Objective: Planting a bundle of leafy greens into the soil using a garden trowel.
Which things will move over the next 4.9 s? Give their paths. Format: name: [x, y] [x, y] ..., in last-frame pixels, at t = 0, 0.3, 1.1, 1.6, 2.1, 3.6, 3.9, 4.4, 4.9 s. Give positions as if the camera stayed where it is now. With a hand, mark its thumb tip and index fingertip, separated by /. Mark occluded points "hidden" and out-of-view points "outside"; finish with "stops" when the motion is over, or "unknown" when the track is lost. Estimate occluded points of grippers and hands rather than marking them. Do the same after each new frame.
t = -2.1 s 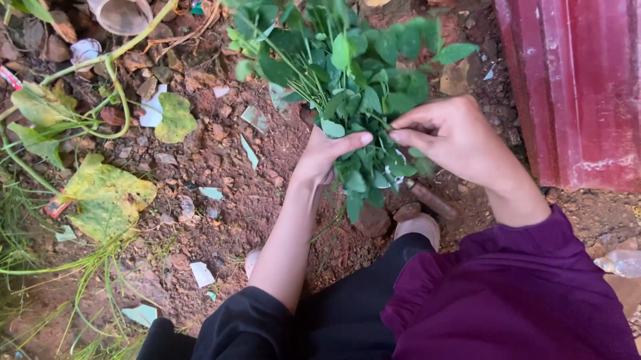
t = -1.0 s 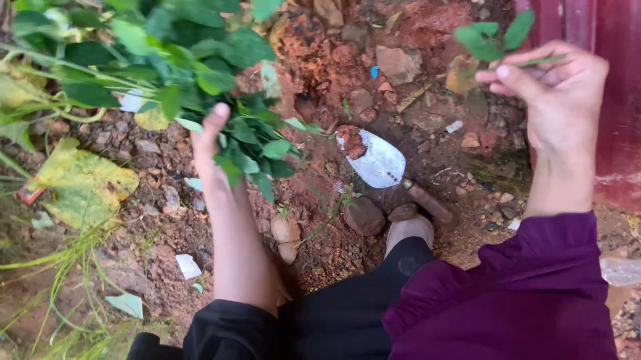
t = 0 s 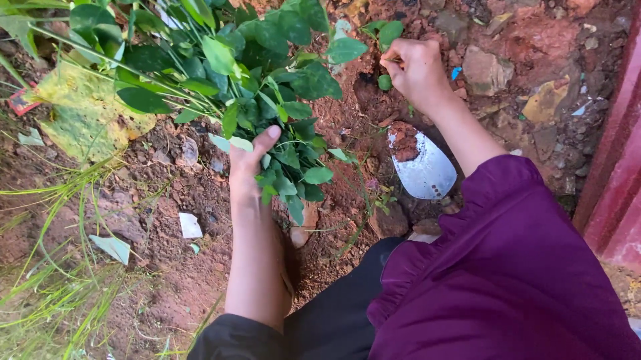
bundle of leafy green stems: [245, 90] [251, 89] [258, 90] [275, 91] [284, 89] [292, 92] [290, 84] [342, 93] [343, 91]
short leafy stem cutting: [386, 45] [385, 43] [384, 46] [391, 45] [404, 40] [386, 55] [383, 49] stops
left hand: [274, 131]/[261, 105] [281, 130]/[265, 106] [285, 129]/[270, 105] [299, 134]/[286, 106] [309, 129]/[298, 106] [314, 132]/[302, 107] [313, 127]/[301, 101] [349, 136]/[338, 104] [349, 144]/[343, 113]
right hand: [383, 62]/[387, 58] [383, 62]/[386, 58] [384, 58]/[396, 46] [394, 60]/[403, 43] [404, 57]/[403, 51] [396, 61]/[393, 63] [413, 65]/[413, 53] [425, 117]/[425, 113] [411, 155]/[412, 148]

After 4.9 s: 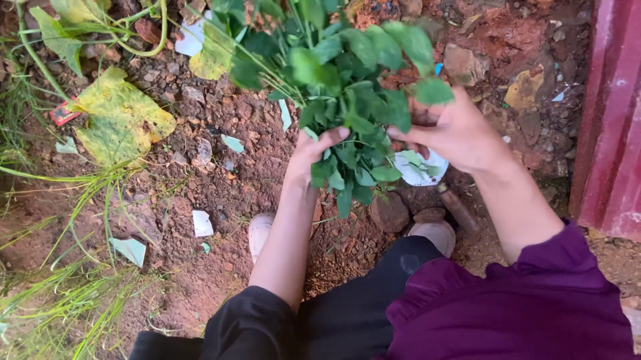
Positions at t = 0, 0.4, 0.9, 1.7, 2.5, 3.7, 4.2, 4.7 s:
bundle of leafy green stems: [335, 90] [315, 86] [292, 74] [302, 75] [306, 80] [313, 80] [325, 83] [352, 81]
long leafy stem cutting: [406, 85] [422, 74] [597, 18] [587, 47] [572, 36] [562, 44] [534, 34] [581, 55]
left hand: [343, 135]/[337, 111] [325, 134]/[322, 107] [314, 125]/[314, 99] [324, 128]/[323, 108] [325, 128]/[322, 109] [331, 126]/[331, 107] [338, 133]/[337, 115] [359, 129]/[360, 107]
right hand: [393, 132]/[395, 125] [432, 125]/[435, 122] [570, 37]/[576, 34] [514, 50]/[515, 46] [521, 36]/[526, 37] [503, 54]/[504, 53] [503, 57]/[505, 50] [521, 56]/[534, 50]

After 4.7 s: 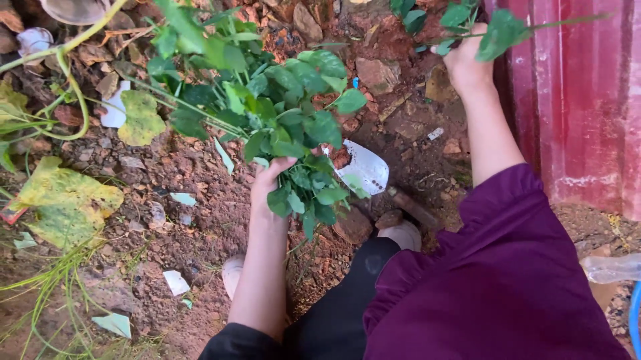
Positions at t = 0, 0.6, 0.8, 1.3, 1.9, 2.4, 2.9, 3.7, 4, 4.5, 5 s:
bundle of leafy green stems: [272, 115] [275, 112] [270, 117] [297, 115] [273, 113] [227, 113] [237, 111] [248, 110] [253, 108] [261, 107] [261, 108]
long leafy stem cutting: [486, 33] [488, 30] [440, 6] [459, 43] [466, 30] stops
small leafy stem cutting: hidden hidden hidden hidden [361, 129] [462, 47] [438, 35] [449, 34] [449, 36] [442, 38] [440, 41]
left hand: [291, 158]/[289, 136] [300, 157]/[293, 135] [294, 161]/[286, 141] [319, 158]/[311, 141] [286, 152]/[286, 122] [253, 152]/[251, 129] [266, 153]/[264, 136] [273, 152]/[272, 133] [279, 151]/[277, 131] [287, 149]/[282, 130] [287, 148]/[282, 127]
right hand: [437, 44]/[446, 36] [426, 53]/[432, 43] [429, 41]/[431, 40] [416, 53]/[428, 47] [370, 157]/[367, 155] [449, 48]/[447, 44] [435, 43]/[434, 40] [443, 40]/[445, 32] [440, 30]/[442, 29] [435, 45]/[437, 40] [438, 36]/[432, 41]

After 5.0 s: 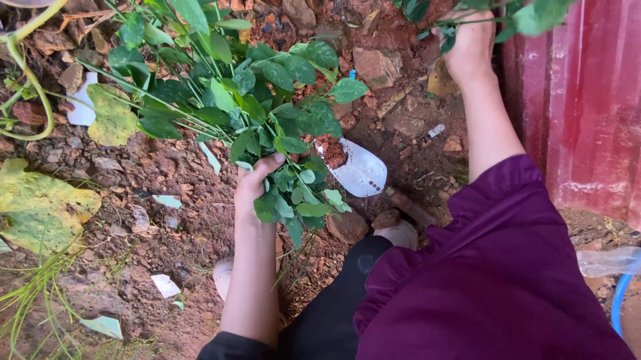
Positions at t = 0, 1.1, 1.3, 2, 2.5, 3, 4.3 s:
bundle of leafy green stems: [250, 112] [257, 111] [259, 105] [266, 114] [288, 104] [280, 115] [201, 127]
stem cutting with many small leaves: hidden hidden hidden hidden hidden [417, 154] [455, 48]
left hand: [281, 158]/[275, 133] [284, 158]/[280, 136] [287, 157]/[284, 132] [293, 161]/[290, 140] [318, 151]/[297, 121] [302, 163]/[287, 130] [235, 160]/[222, 139]
right hand: [445, 24]/[439, 29] [437, 41]/[442, 22] [438, 43]/[444, 30] [430, 43]/[440, 23] [430, 105]/[438, 100] [418, 161]/[416, 158] [422, 43]/[423, 35]

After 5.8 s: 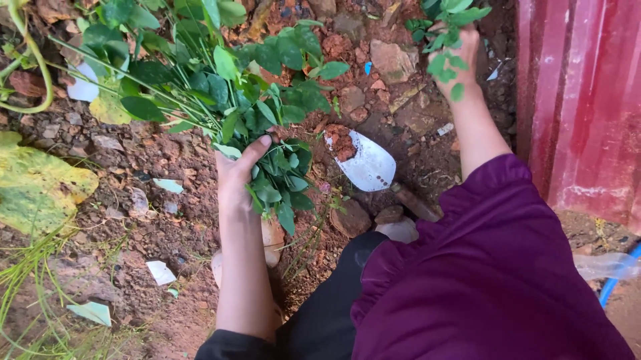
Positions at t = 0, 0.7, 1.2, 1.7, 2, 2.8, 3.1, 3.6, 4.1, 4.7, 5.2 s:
bundle of leafy green stems: [235, 100] [247, 101] [253, 103] [272, 108] [272, 106] [272, 107] [257, 104] [193, 101] [230, 106] [217, 103] [246, 97]
garden trowel with wooden handle: [382, 177] [382, 177] [382, 177] [382, 177] [382, 177] [382, 177] [382, 177] [382, 177] [382, 177] [394, 167] [472, 117]
stem cutting with many small leaves: [449, 48] [438, 39] [437, 35] [434, 49] [434, 49] [440, 31] [441, 51] [452, 65] stops
left hand: [268, 140]/[256, 120] [278, 145]/[266, 124] [284, 151]/[271, 128] [299, 155]/[285, 131] [299, 155]/[282, 129] [299, 155]/[284, 131] [287, 153]/[268, 128] [228, 140]/[211, 114] [260, 145]/[243, 112] [250, 140]/[234, 109] [272, 136]/[253, 104]
right hand: [438, 37]/[435, 33] [436, 38]/[431, 33] [437, 38]/[436, 26] [467, 33]/[474, 14] [463, 37]/[464, 26] [445, 37]/[448, 23] [455, 37]/[459, 26] [413, 153]/[421, 142] [378, 171]/[390, 164] [415, 192]/[416, 177] [503, 124]/[492, 110]

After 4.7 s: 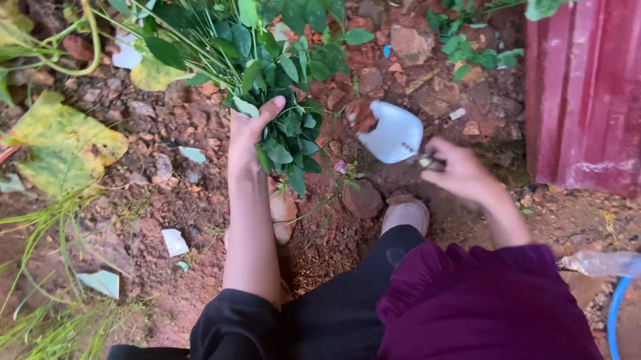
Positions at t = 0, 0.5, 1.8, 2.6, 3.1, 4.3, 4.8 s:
bundle of leafy green stems: [255, 65] [281, 62] [267, 53] [270, 58] [272, 58] [278, 57] [278, 59]
garden trowel with wooden handle: [409, 148] [484, 97] [443, 97] [481, 64] [452, 59] [505, 81] [539, 46]
left hand: [282, 100]/[268, 75] [302, 99]/[286, 72] [289, 91]/[274, 65] [288, 97]/[272, 70] [290, 98]/[276, 71] [296, 96]/[281, 71] [298, 98]/[282, 72]
right hand: [427, 173]/[428, 160] [513, 104]/[503, 92] [462, 148]/[457, 118] [483, 102]/[481, 78] [475, 90]/[471, 66] [547, 111]/[545, 87] [581, 85]/[603, 65]

